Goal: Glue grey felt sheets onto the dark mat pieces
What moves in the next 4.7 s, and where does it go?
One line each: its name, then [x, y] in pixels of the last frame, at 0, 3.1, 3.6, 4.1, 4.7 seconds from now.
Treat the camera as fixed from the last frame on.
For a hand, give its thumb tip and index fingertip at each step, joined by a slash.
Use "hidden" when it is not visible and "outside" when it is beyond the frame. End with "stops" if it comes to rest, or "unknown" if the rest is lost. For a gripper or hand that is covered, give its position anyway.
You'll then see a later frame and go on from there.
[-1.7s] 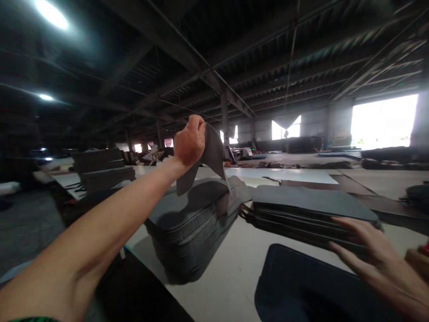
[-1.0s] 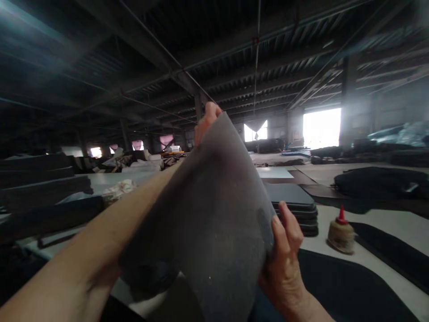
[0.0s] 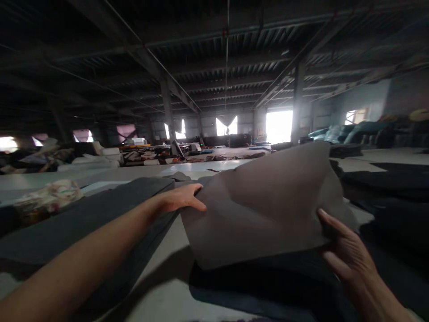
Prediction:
grey felt sheet: [265, 210] [244, 258] [237, 239] [244, 269] [245, 271]
right hand: [316, 213]/[315, 208] [327, 235]/[326, 233] [325, 233]/[320, 228] [319, 254]/[322, 259] [319, 258]/[322, 262]

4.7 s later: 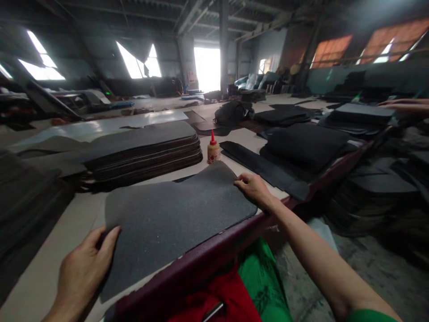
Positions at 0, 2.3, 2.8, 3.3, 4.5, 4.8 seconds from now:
grey felt sheet: [178, 222] [196, 211] [196, 209] [201, 208] [187, 212] [188, 212]
left hand: [116, 229]/[111, 232] [123, 221]/[125, 223] [121, 218]/[120, 218] [117, 225]/[117, 217] [170, 227]/[171, 220] [170, 226]/[172, 220]

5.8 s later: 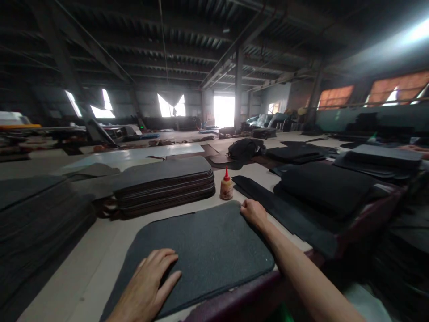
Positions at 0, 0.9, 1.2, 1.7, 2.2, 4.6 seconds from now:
left hand: [177, 273]/[178, 260] [210, 268]/[214, 259] [210, 266]/[214, 258] [216, 275]/[214, 258] [216, 282]/[214, 259] unknown
right hand: [243, 209]/[243, 211] [261, 221]/[254, 223] [266, 222]/[261, 225] [277, 254]/[265, 256] [253, 233]/[245, 228] [247, 207]/[245, 202]

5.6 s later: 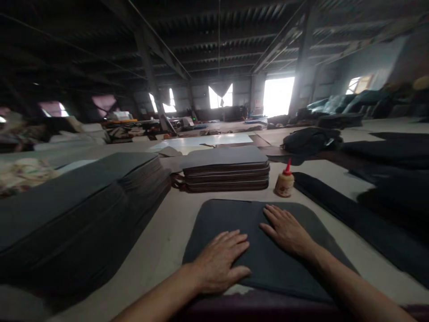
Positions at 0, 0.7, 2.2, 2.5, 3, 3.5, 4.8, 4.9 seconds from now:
grey felt sheet: [258, 246] [260, 244] [249, 239] [250, 238] [247, 236] [247, 236] [250, 232] [252, 232]
left hand: [246, 273]/[250, 245] [227, 229]/[231, 222] [263, 255]/[260, 228] [263, 256]/[260, 229] [263, 255]/[260, 229] [263, 255]/[260, 229] [262, 245]/[252, 220] [259, 235]/[244, 213]
right hand: [261, 225]/[262, 210] [261, 224]/[262, 211] [250, 201]/[252, 204] [250, 199]/[249, 201] [234, 202]/[234, 203] [233, 200]/[233, 202] [232, 198]/[229, 197] [232, 199]/[229, 198]

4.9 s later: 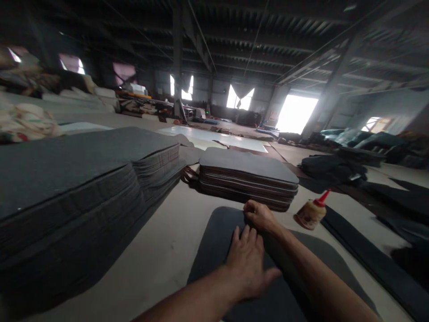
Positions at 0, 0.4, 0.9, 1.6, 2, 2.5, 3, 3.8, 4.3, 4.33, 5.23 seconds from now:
grey felt sheet: [271, 264] [272, 264] [271, 261] [271, 261] [268, 265] [271, 272] [273, 274] [264, 272] stops
left hand: [290, 278]/[264, 238] [284, 273]/[260, 235] [283, 270]/[261, 236] [279, 269]/[264, 233] [281, 270]/[261, 236] [274, 265]/[259, 235] [300, 271]/[290, 246] [305, 277]/[292, 249] [306, 277]/[292, 248] [306, 277]/[292, 247] [299, 271]/[274, 232]
right hand: [248, 214]/[245, 212] [235, 211]/[234, 211] [233, 210]/[232, 211] [228, 207]/[228, 209] [256, 211]/[254, 208] [272, 243]/[278, 226] [290, 240]/[280, 231] [271, 225]/[271, 224] [274, 223]/[270, 223] [274, 222]/[271, 223] [292, 241]/[292, 226]

